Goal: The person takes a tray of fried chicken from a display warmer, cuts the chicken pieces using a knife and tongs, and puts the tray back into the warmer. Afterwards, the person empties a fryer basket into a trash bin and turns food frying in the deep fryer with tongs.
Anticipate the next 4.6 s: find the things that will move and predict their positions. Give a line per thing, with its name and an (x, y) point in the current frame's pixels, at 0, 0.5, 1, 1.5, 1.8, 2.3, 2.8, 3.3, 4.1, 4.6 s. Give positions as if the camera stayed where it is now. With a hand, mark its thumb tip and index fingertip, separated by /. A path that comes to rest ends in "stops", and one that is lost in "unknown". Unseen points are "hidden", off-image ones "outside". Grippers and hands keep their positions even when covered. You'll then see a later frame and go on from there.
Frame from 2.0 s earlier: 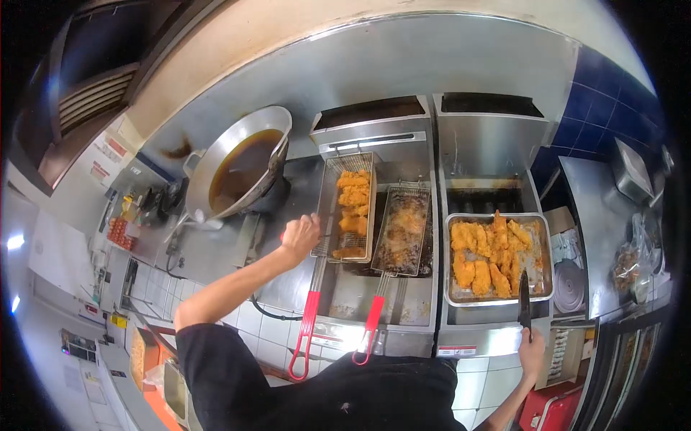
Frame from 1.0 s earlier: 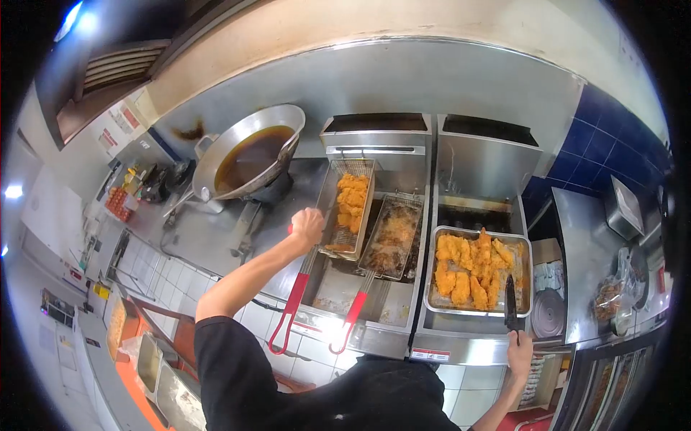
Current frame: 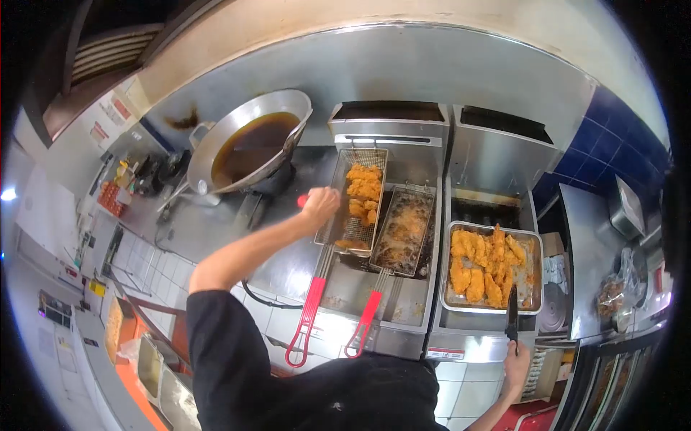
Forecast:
red-handled metal tongs: (335, 207) (330, 218) (329, 216) (499, 292) (503, 306) (318, 238) (337, 210) (384, 193) (468, 249) (328, 231)
black knife: (513, 316) (518, 311) (534, 310) (557, 308) (551, 308) (547, 300) (531, 310) (540, 312) (546, 305) (526, 297)
fried chicken piece: (363, 211) (360, 212) (364, 197) (522, 289) stops
fried chicken piece: (364, 190) (364, 190) (364, 190) (364, 190) (364, 190) (364, 190) (364, 197) (418, 177) (531, 290) (531, 290)
left hand: (330, 203)/(329, 198) (329, 224)/(321, 211) (312, 232)/(297, 225) (481, 314)/(464, 320) (502, 316)/(481, 317) (315, 244)/(302, 218) (339, 216)/(336, 207) (368, 218)/(358, 219) (456, 275)/(435, 256) (314, 235)/(315, 216)
right hand: (514, 344)/(510, 347) (520, 338)/(516, 344) (537, 337)/(535, 340) (558, 330)/(557, 330) (551, 324)/(549, 327) (546, 319)/(545, 324) (529, 335)/(529, 337) (539, 337)/(537, 338) (545, 324)/(545, 323) (526, 322)/(530, 324)

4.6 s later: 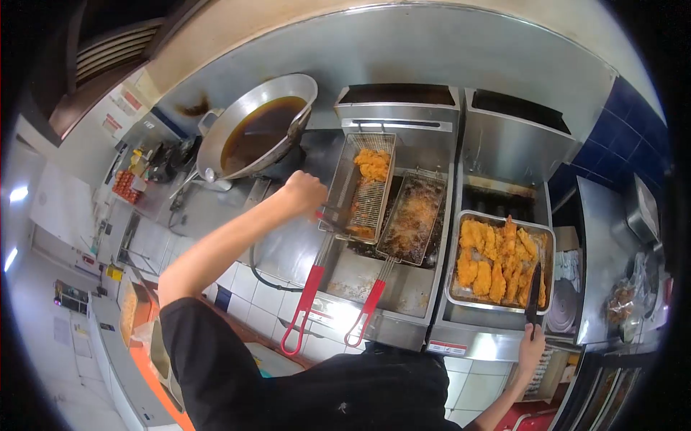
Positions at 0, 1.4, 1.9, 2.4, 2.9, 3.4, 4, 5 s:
red-handled metal tongs: (328, 220) (527, 263) (377, 180) (337, 156) (341, 161) (333, 193) (506, 250) (523, 269)
black knife: (533, 297) (562, 307) (552, 298) (545, 321) (534, 325) (555, 310) (575, 301) (563, 291)
fried chicken piece: (373, 171) (534, 235) (545, 251) stops
fried chicken piece: (371, 159) (371, 159) (371, 159) (371, 162) (370, 171) (363, 178) (512, 229) (520, 240)
left hand: (313, 223)/(316, 204) (517, 276)/(502, 277) (371, 208)/(351, 185) (329, 168)/(334, 142) (329, 162)/(334, 152) (307, 211)/(304, 199) (484, 269)/(474, 251) (511, 299)/(499, 286)
right hand: (531, 324)/(535, 326) (559, 328)/(557, 333) (550, 321)/(552, 319) (540, 347)/(541, 346) (524, 357)/(524, 358) (550, 339)/(549, 341) (570, 322)/(569, 324) (565, 308)/(565, 311)

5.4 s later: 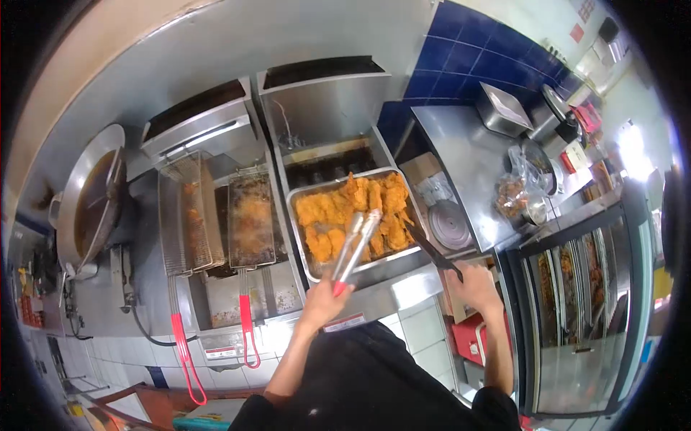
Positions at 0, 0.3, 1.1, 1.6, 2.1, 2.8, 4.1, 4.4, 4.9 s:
red-handled metal tongs: (354, 250) (326, 271) (338, 278) (349, 282) (346, 284) (354, 276) (180, 253) (185, 263) (185, 263)
black knife: (431, 250) (436, 245) (421, 245) (412, 249) (429, 250) (431, 246) hidden hidden hidden
left hand: (352, 287)/(337, 275) (322, 306)/(307, 291) (364, 309)/(342, 304) (381, 311)/(358, 305) (381, 310)/(357, 303) (378, 308)/(350, 299) (152, 281)/(159, 253) (152, 311)/(142, 277) (318, 276)/(305, 274)
right hand: (453, 271)/(458, 268) (459, 262)/(467, 261) (448, 257)/(450, 251) (440, 264)/(442, 259) (453, 263)/(456, 260) (461, 255)/(462, 258) (265, 292)/(265, 284) (395, 289)/(389, 286) (420, 243)/(415, 246)

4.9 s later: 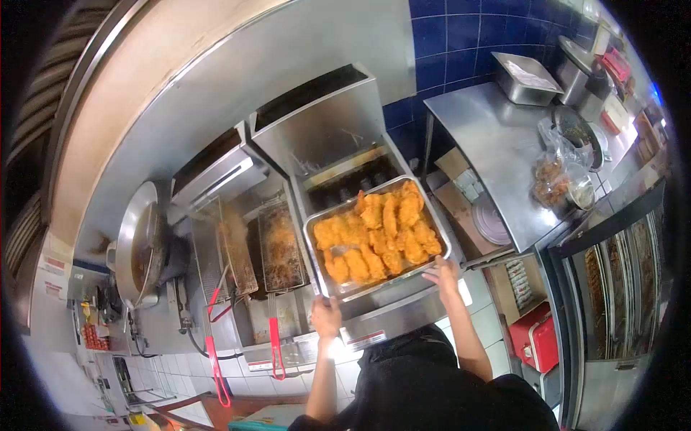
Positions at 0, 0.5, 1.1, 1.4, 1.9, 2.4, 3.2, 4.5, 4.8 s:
metal tray of fried chicken: (377, 238) (378, 238) (425, 257) (573, 297) hidden hidden hidden hidden hidden
fried chicken piece: (410, 201) (410, 203) (485, 229) (620, 289) hidden hidden hidden hidden hidden
fried chicken piece: (375, 210) (374, 210) (438, 215) (599, 250) hidden hidden hidden hidden hidden
left hand: (333, 299)/(323, 297) (363, 297)/(371, 300) (391, 318)/(394, 313) (515, 357)/(515, 349) unknown
right hand: (438, 256)/(437, 258) (413, 262)/(415, 260) (465, 313)/(460, 306) (560, 373)/(562, 360) unknown

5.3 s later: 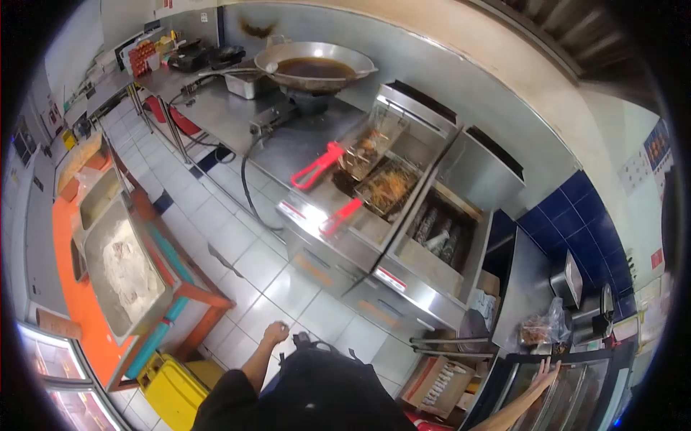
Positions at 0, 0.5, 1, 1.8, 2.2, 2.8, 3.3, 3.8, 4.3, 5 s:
red-handled metal tongs: (348, 153) (348, 153) (347, 135) (197, 85) (190, 48) (233, 69) (234, 61) (234, 58) (236, 68) hidden
black knife: hidden hidden (372, 136) (262, 70) (220, 55) (228, 59) hidden hidden hidden hidden
wire fryer basket with red handle: (371, 142) (371, 142) (371, 142) (371, 142) (371, 142) (371, 142) (371, 142) (368, 134) (367, 99) (377, 223)
sliding glass warmer door: (556, 399) hidden hidden hidden hidden hidden outside stops
left hand: (289, 327)/(289, 327) (301, 161)/(301, 155) (335, 125)/(340, 117) (176, 82)/(179, 80) (179, 46)/(179, 46) (219, 63)/(219, 63) (220, 58)/(220, 57) (221, 53)/(221, 52) (224, 61)/(222, 60) (229, 193)/(236, 200)
right hand: (560, 362)/(559, 360) (397, 211)/(397, 205) (371, 147)/(371, 148) (263, 71)/(262, 77) (223, 62)/(220, 66) (225, 64)/(230, 64) (276, 85)/(280, 87) (329, 135)/(324, 142) (303, 85)/(301, 88) (197, 205)/(197, 218)

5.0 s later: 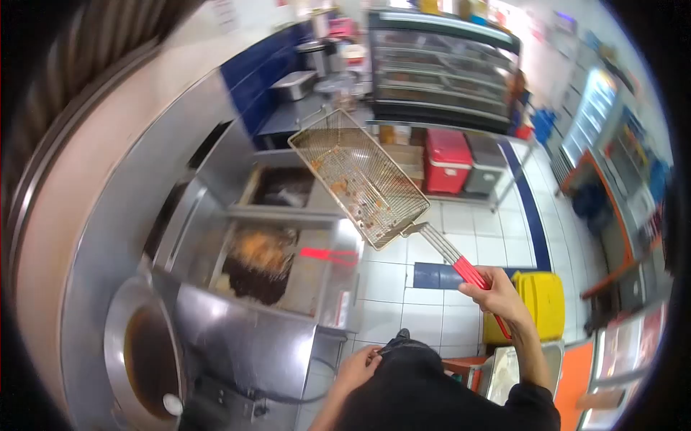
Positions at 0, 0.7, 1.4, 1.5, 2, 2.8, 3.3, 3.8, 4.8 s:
wire fryer basket with red handle: (358, 178) (549, 218) (566, 246) (565, 244) (564, 244) (557, 278) (567, 277) (571, 268) (551, 273)
left hand: (380, 357)/(380, 348) (453, 213)/(453, 212) (524, 220)/(523, 222) (528, 223)/(526, 226) (565, 223)/(558, 232) (556, 231)/(553, 230) (561, 232)/(560, 232) (564, 223)/(563, 224) (546, 223)/(544, 221)
right hand: (462, 287)/(466, 287) (551, 251)/(552, 260) (562, 231)/(559, 237) (565, 230)/(562, 236) (560, 217)/(559, 219) (554, 208)/(550, 209) (492, 261)/(489, 261) (496, 255)/(495, 255) (492, 254)/(490, 252)

